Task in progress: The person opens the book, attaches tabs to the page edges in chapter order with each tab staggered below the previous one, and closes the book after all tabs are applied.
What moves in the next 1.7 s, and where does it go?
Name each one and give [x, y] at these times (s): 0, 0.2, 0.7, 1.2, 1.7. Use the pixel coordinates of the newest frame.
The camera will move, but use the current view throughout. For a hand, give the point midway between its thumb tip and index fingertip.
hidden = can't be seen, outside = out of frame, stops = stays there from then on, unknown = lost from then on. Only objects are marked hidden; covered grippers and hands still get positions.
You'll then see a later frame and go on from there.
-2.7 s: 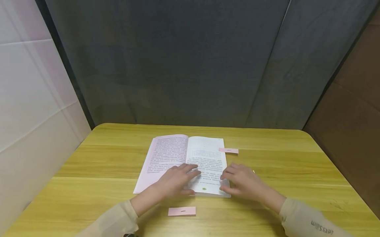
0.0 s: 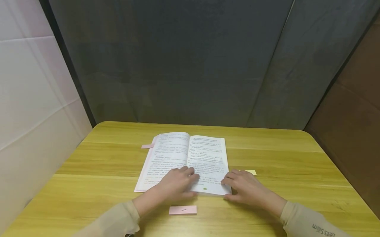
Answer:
left hand: [189, 186] [189, 185] [187, 183] [186, 182] [183, 180]

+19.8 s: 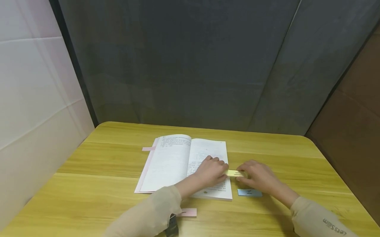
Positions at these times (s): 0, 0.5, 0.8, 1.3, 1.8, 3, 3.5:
yellow sticky tab pad: [235, 174] [225, 175] [220, 177] [215, 180] stops
left hand: [217, 173] [209, 175] [205, 177] [199, 182] stops
right hand: [228, 174] [220, 177] [216, 178] [210, 182] [209, 183] [215, 182] [213, 180]

